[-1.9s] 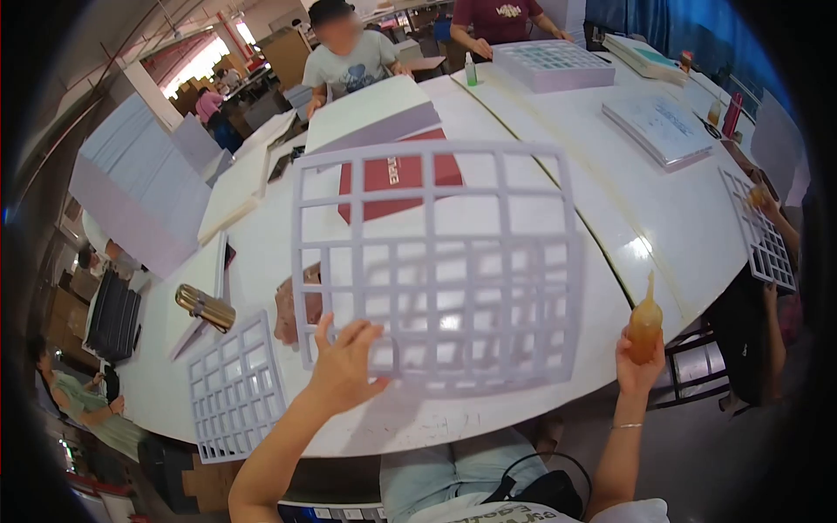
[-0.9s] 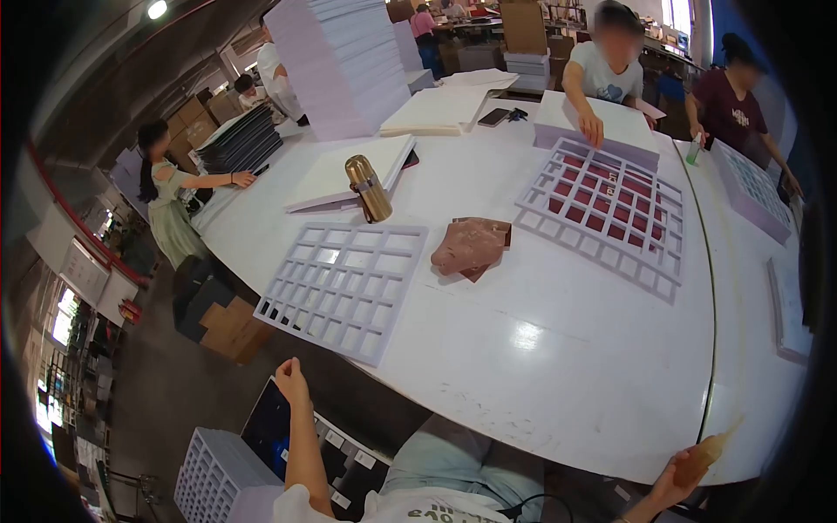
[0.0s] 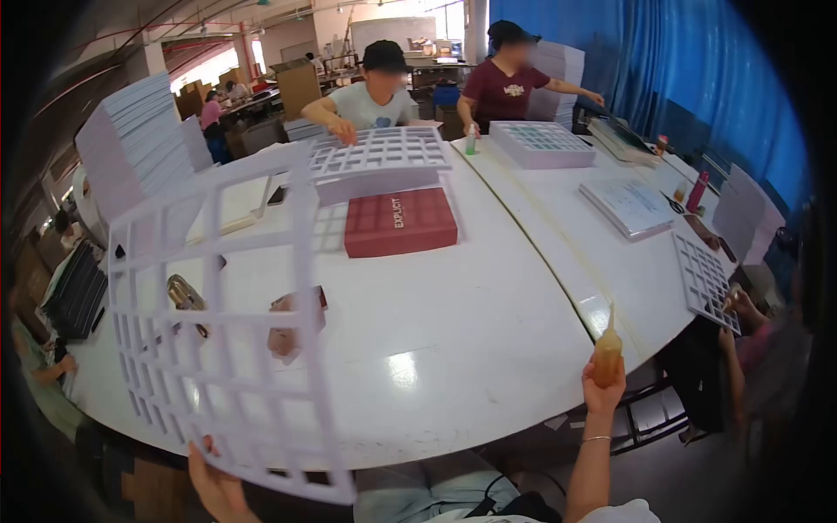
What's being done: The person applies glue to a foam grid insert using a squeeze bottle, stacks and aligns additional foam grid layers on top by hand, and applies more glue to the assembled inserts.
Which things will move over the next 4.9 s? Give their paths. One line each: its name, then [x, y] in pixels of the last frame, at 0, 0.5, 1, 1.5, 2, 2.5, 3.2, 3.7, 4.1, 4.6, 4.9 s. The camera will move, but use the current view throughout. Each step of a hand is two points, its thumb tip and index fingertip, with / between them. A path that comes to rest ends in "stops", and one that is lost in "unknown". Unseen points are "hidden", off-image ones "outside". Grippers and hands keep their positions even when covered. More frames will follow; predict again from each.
amber glue squeeze bottle: [607, 357] [632, 374] [585, 326] [546, 280] [538, 275] [548, 272] [505, 298] [411, 337] [554, 319] [588, 316] [562, 336]
white foam grid insert: [222, 327] [456, 364] [482, 355] [480, 348] [476, 348] [476, 350] [475, 357] stops
left hand: [190, 450]/[196, 433] [442, 483]/[445, 474] [442, 476]/[422, 448] [426, 430]/[411, 411] [429, 432]/[411, 414] [428, 431]/[411, 414] [428, 434]/[409, 420] [424, 437]/[405, 423] [410, 435]/[401, 427] stops
right hand: [623, 358]/[613, 349] [647, 375]/[638, 365] [600, 324]/[607, 319] [547, 279]/[558, 271] [538, 276]/[551, 266] [548, 272]/[561, 263] [507, 298]/[518, 287] [413, 337]/[424, 323] [562, 313]/[571, 309] [590, 314]/[603, 306] [565, 335]/[577, 326]

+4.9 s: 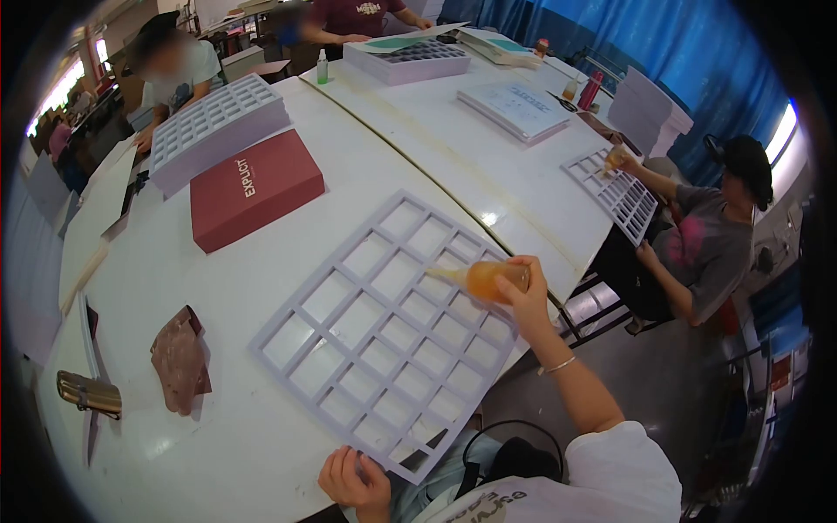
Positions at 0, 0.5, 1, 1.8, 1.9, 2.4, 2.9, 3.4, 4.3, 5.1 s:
amber glue squeeze bottle: [494, 280] [394, 399] [557, 283] [568, 297] [564, 311] [480, 437] [597, 314] [590, 327] [516, 415] [307, 255]
white foam grid insert: [395, 329] [400, 330] [400, 330] [400, 330] [400, 330] [400, 330] [403, 331] [403, 331] [398, 333] [370, 360]
left hand: [359, 458]/[350, 454] [354, 462]/[350, 458] [355, 467]/[350, 462] [373, 496]/[370, 491] [378, 494]/[374, 489] [386, 496]/[382, 490] [393, 483]/[396, 474] [395, 484]/[405, 469] [374, 481]/[373, 466] [267, 498]/[248, 492]
right hand: [498, 279]/[510, 264] [399, 401]/[405, 376] [564, 279]/[572, 268] [574, 293]/[581, 282] [568, 309]/[576, 296] [485, 443]/[493, 419] [605, 310]/[609, 300] [595, 326]/[601, 312] [532, 414]/[531, 382] [307, 251]/[313, 229]

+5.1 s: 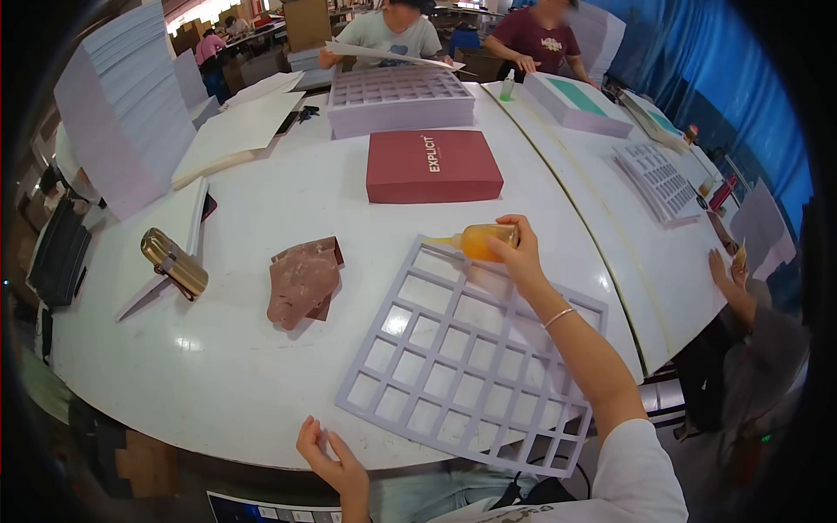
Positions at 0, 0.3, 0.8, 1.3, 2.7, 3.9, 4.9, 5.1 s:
amber glue squeeze bottle: [487, 242] [476, 243] [411, 364] [538, 264] [584, 301] [626, 342] [662, 315] [662, 331]
white foam grid insert: [473, 356] [473, 356] [473, 356] [473, 356] [473, 356] [473, 356] [502, 362] [509, 361]
left hand: [330, 435]/[313, 423] [335, 435]/[320, 423] [334, 437]/[318, 424] [334, 438]/[321, 426] [333, 437]/[320, 426] [482, 483]/[480, 476] [546, 467]/[552, 461] [550, 466]/[558, 463]
right hand: [490, 239]/[499, 223] [478, 241]/[485, 226] [415, 367]/[419, 341] [542, 259]/[550, 246] [588, 300]/[595, 284] [629, 341]/[632, 325] [666, 313]/[668, 302] [664, 330]/[667, 319]

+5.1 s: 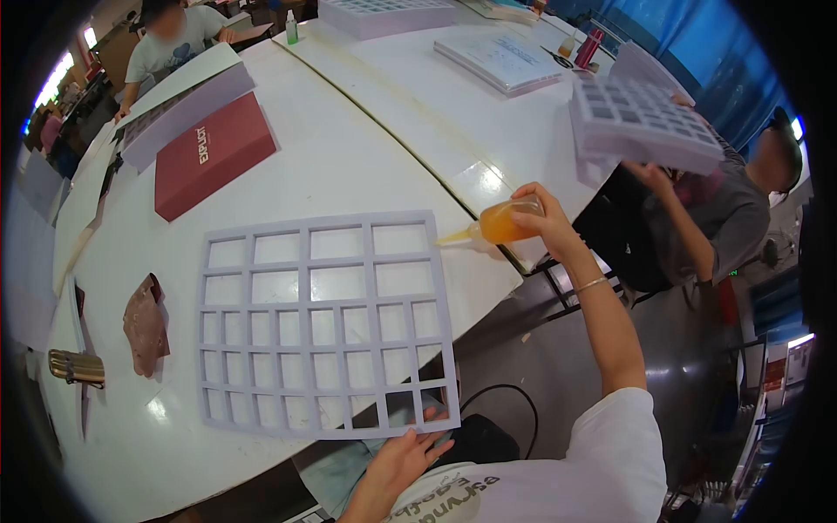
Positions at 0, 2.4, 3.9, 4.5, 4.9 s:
amber glue squeeze bottle: [509, 220] hidden [422, 221] stops
white foam grid insert: [324, 323] [89, 301] stops
left hand: [411, 430]/[436, 415] [248, 386]/[264, 386] [209, 459]/[210, 446] [253, 474]/[250, 429] [283, 459]/[290, 423]
right hand: [513, 217]/[516, 200] [488, 272]/[456, 256] [474, 257]/[481, 238] [305, 435]/[289, 398] [336, 389]/[321, 398]

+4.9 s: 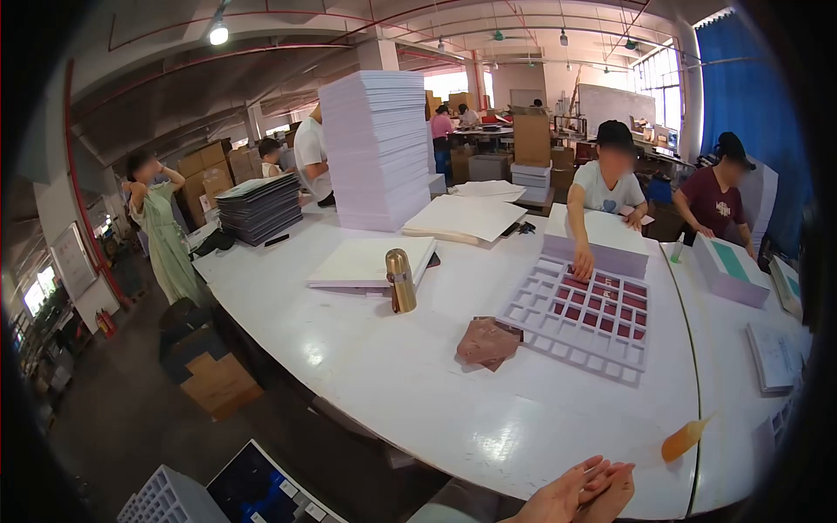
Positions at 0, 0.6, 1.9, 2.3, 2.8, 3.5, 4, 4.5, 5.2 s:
left hand: [577, 469]/[599, 458] [581, 472]/[598, 457] [600, 490]/[611, 468] [552, 453]/[575, 448] [548, 456]/[570, 451] [566, 488]/[578, 456] [561, 490]/[572, 473] [581, 460]/[585, 454] [575, 464]/[576, 464]
right hand: [620, 466]/[604, 467] [624, 462]/[602, 474] [619, 466]/[593, 478] [613, 459]/[594, 452] [591, 464]/[580, 462] [590, 463]/[576, 465] [617, 448]/[595, 458] [599, 456]/[583, 459] [587, 467]/[583, 465]

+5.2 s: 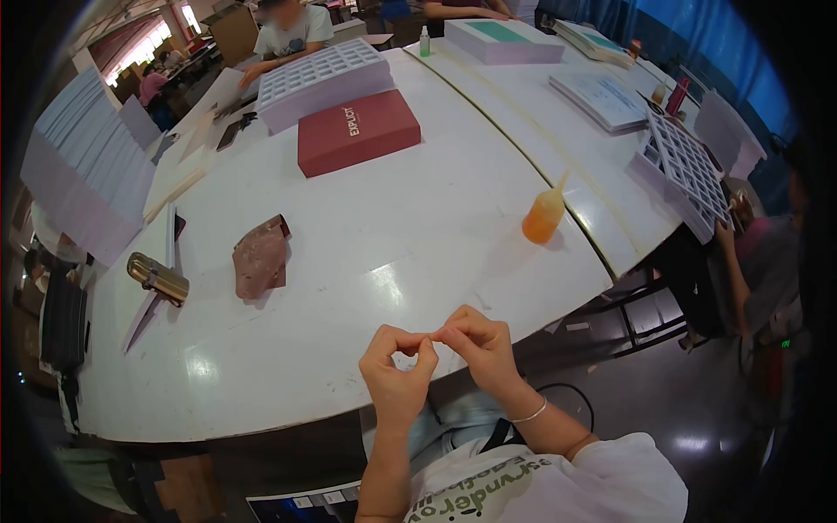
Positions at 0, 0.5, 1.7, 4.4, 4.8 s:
left hand: [425, 341]/[425, 341] [418, 338]/[418, 336] [285, 327]/[286, 315] outside outside
right hand: [442, 335]/[435, 337] [458, 328]/[441, 335] [459, 424]/[389, 376] unknown

